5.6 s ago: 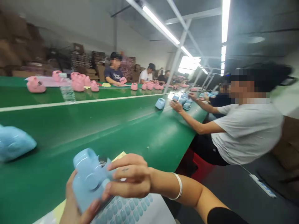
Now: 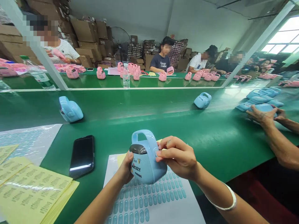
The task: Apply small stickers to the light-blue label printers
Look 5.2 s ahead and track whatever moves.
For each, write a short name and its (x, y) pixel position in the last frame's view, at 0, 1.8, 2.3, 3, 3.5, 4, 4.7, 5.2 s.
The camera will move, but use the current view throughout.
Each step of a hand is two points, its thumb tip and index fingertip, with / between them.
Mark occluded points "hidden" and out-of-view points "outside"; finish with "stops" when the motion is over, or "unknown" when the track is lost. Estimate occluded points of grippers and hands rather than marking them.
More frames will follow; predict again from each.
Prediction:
light-blue label printer: (147, 159) (118, 120) (125, 115) (131, 110) (127, 104) (117, 105) stops
light-blue label printer: (203, 101) (203, 101) (203, 101) (203, 101) (203, 101) (195, 103) (180, 106) (119, 136)
left hand: (134, 152)/(144, 152) (89, 134)/(86, 131) unknown
right hand: (158, 155)/(158, 159) (108, 103)/(121, 108) unknown

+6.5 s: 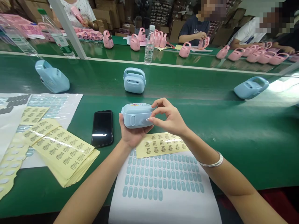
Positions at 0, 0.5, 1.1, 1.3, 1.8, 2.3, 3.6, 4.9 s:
light-blue label printer: (137, 116) (138, 115) (139, 116) (139, 115) (140, 116) (145, 118) (150, 121) (155, 118)
left hand: (120, 111)/(142, 109) (121, 111)/(143, 109) (123, 111)/(143, 109) (120, 111)/(141, 109) (122, 110)/(144, 108) (127, 112)/(146, 108) (162, 135)/(145, 109) (143, 123)/(146, 105)
right hand: (149, 119)/(152, 120) (148, 119)/(151, 120) (148, 116)/(150, 121) (150, 127)/(152, 130) (151, 140)/(150, 138) (160, 207)/(160, 194) (159, 130)/(161, 134) (154, 204)/(155, 192)

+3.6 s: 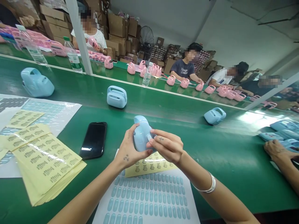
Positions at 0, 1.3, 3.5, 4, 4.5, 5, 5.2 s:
light-blue label printer: (143, 134) (141, 128) (127, 169) (132, 134) (156, 105) stops
light-blue label printer: (215, 116) (215, 116) (215, 116) (215, 116) (215, 116) (213, 109) (205, 106)
left hand: (152, 149)/(139, 125) (137, 136)/(141, 122) unknown
right hand: (150, 143)/(150, 147) outside/(139, 215) (183, 190)/(172, 178) (149, 110)/(144, 112) (158, 96)/(161, 95) (203, 109)/(204, 109) (198, 105)/(194, 103)

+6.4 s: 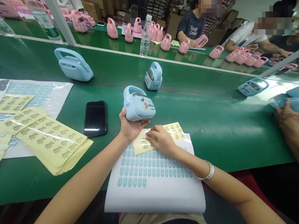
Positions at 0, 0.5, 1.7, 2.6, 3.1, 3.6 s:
light-blue label printer: (139, 105) (135, 104) (134, 105) (135, 104) (146, 105) (144, 102)
left hand: (123, 106)/(143, 106) (118, 106)/(141, 104) (119, 107)/(139, 102) (116, 102)/(139, 99) (142, 112)/(137, 96) (148, 116)/(131, 97)
right hand: (147, 136)/(146, 137) (152, 128)/(155, 130) (141, 112)/(141, 115) (144, 181)/(143, 171) (151, 179)/(148, 177) (154, 115)/(149, 117)

